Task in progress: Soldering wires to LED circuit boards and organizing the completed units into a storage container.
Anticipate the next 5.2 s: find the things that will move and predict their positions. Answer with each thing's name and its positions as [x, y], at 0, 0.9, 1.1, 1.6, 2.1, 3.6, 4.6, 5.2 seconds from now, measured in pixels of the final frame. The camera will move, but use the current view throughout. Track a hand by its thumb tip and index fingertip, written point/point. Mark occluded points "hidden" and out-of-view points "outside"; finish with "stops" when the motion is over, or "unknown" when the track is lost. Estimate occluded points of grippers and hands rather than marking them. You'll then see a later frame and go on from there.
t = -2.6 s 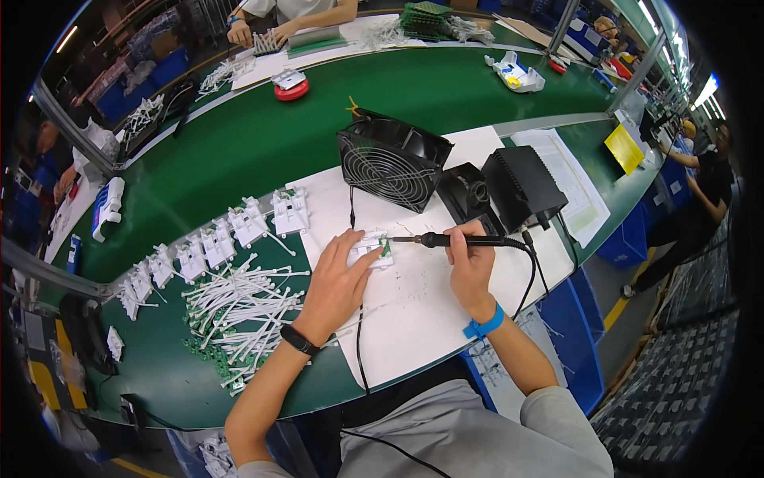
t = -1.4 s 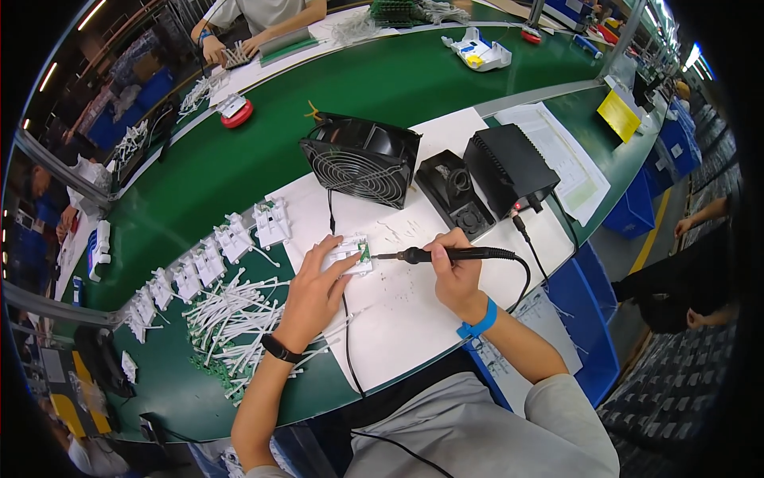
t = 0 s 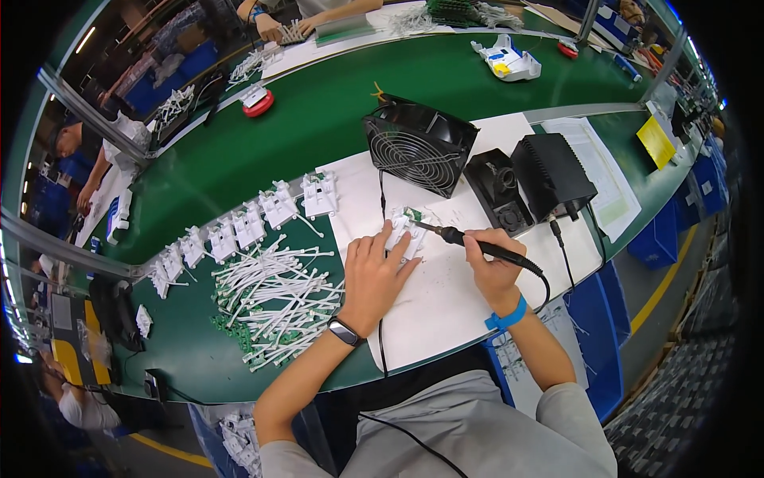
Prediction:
black soldering iron: [474, 243] [464, 235] [469, 228] [482, 213] [490, 206] [478, 231] [568, 211] [541, 181]
left hand: [412, 260]/[406, 233] [414, 259]/[406, 233] [419, 259]/[409, 232] [426, 252]/[413, 227] [425, 251]/[414, 228] [408, 259]/[401, 241] stops
right hand: [465, 235]/[470, 233] [454, 231]/[457, 229] [467, 223]/[466, 228] [491, 210]/[487, 209] [495, 203]/[491, 199] [477, 223]/[480, 231] [575, 203]/[570, 212] [515, 172]/[516, 169]

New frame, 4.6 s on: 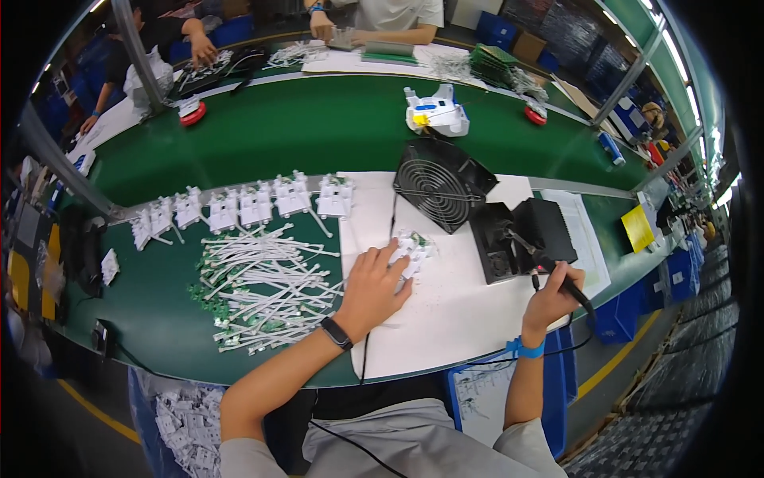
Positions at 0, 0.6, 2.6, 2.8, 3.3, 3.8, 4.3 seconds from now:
black soldering iron: [554, 268] [536, 239] [529, 239] stops
white plastic LED housing: [413, 253] [411, 253] [132, 270] stops
white plastic LED housing: [110, 266] [110, 266] [117, 254] [108, 246] [120, 198] [233, 187] [292, 208]
white wire with green circuit board: hidden hidden hidden hidden [240, 281] [323, 211] [319, 225]
left hand: [406, 278]/[406, 259] [407, 278]/[405, 259] [123, 255]/[105, 260] [117, 249]/[92, 245] [136, 200]/[96, 177] [223, 167]/[239, 168] [283, 186]/[295, 190]
right hand: [562, 262]/[556, 269] [516, 226]/[518, 224] [232, 327]/[229, 315] [227, 321]/[226, 311] [241, 255]/[232, 246] [334, 203]/[332, 188] [329, 226]/[336, 225]

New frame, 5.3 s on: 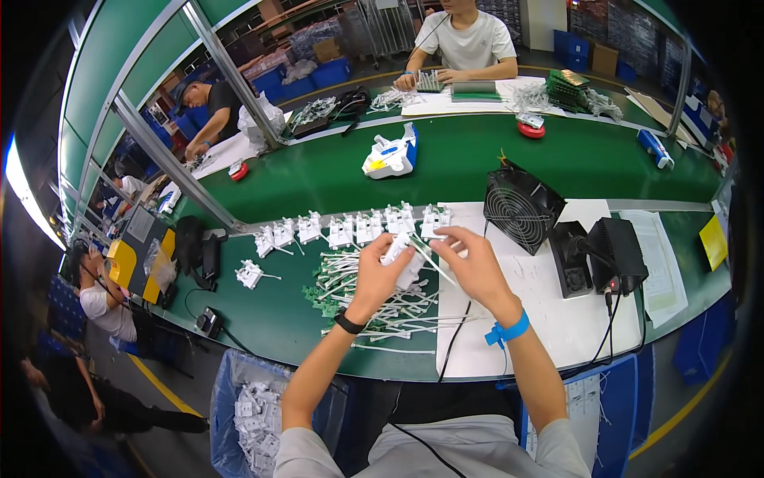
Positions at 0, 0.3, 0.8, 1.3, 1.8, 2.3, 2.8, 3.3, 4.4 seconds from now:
black soldering iron: [600, 256] [600, 256] [600, 256] [600, 256] [597, 258] [606, 258] [590, 250] [604, 287] [560, 294]
white plastic LED housing: [398, 251] [412, 242] [474, 271] [508, 282] [506, 282] [507, 282] [503, 282] [505, 283] hidden
white wire with green circuit board: [427, 257] [426, 242] [488, 271] [513, 280] [514, 279] [515, 279] [510, 281] [514, 281] hidden
left hand: [412, 248]/[407, 245] [419, 230]/[412, 231] [484, 277]/[478, 270] [502, 294]/[509, 279] [501, 301]/[507, 282] [501, 299]/[509, 283] stops
right hand: [437, 245]/[438, 233] [436, 257]/[431, 241] [495, 271]/[498, 263] [519, 276]/[524, 277] [581, 258]/[594, 255] [591, 250]/[593, 249] [576, 238]/[584, 240] [591, 268]/[596, 272] [550, 287]/[559, 286]

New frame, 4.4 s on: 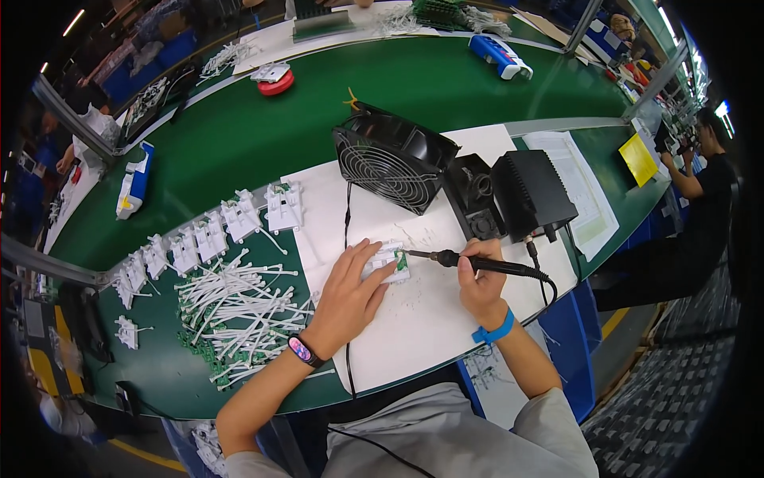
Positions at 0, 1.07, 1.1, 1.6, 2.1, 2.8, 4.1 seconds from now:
black soldering iron: [470, 262] [476, 268] [476, 269] [474, 269] [473, 268] [482, 262] [456, 271]
white plastic LED housing: hidden [382, 260] [383, 260] [382, 259] [383, 260] [394, 255] [400, 258]
white wire with green circuit board: hidden [396, 258] [397, 259] [396, 259] [397, 258] [404, 245] [410, 244]

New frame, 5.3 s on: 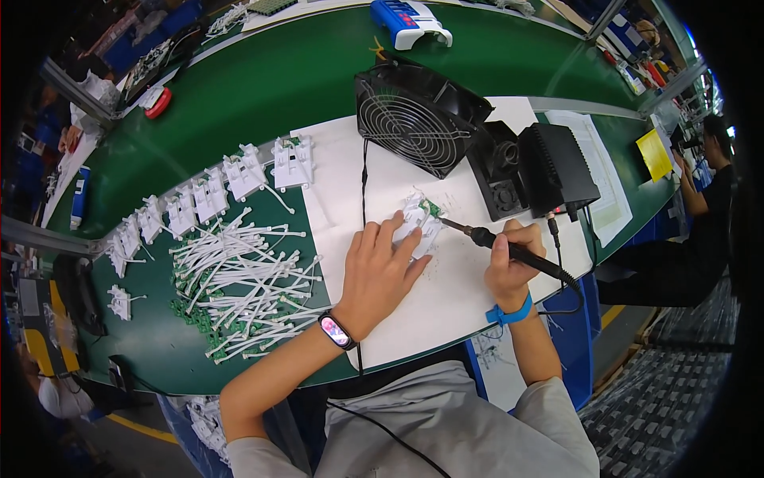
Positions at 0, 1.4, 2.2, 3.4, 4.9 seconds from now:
black soldering iron: [501, 244] [532, 162] [545, 175] stops
white plastic LED housing: [119, 302] [119, 302] [119, 302] [119, 302] [108, 282]
white plastic LED housing: [418, 223] [418, 221] [165, 167] [135, 279] hidden
left hand: [419, 258]/[417, 231] [420, 258]/[413, 231] [187, 188]/[155, 168] [147, 268]/[119, 285] [137, 250]/[126, 253]
right hand: [493, 232]/[504, 239] [514, 152]/[519, 155] [459, 269]/[462, 272] [385, 326]/[392, 323] [295, 224]/[305, 227]

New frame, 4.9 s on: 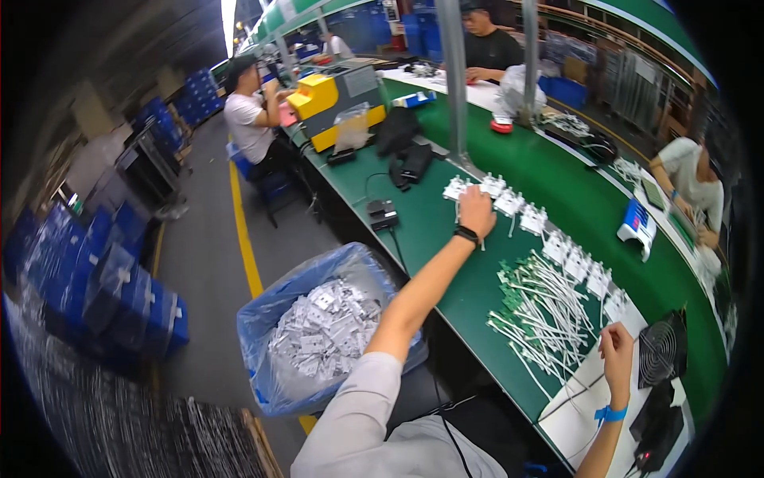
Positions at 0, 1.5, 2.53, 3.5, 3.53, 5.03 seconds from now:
white wired LED housing: [616, 305] [624, 308] [634, 302] stops
left hand: [492, 211]/[485, 201] [505, 233]/[475, 209] [497, 235]/[490, 219] [492, 217]/[491, 212] [492, 218]/[492, 214] [540, 235]/[509, 223]
right hand: [603, 331]/[601, 338] [602, 317]/[620, 315] [593, 286]/[588, 283] [586, 287]/[585, 286] [584, 285]/[583, 285] [573, 263]/[576, 268]

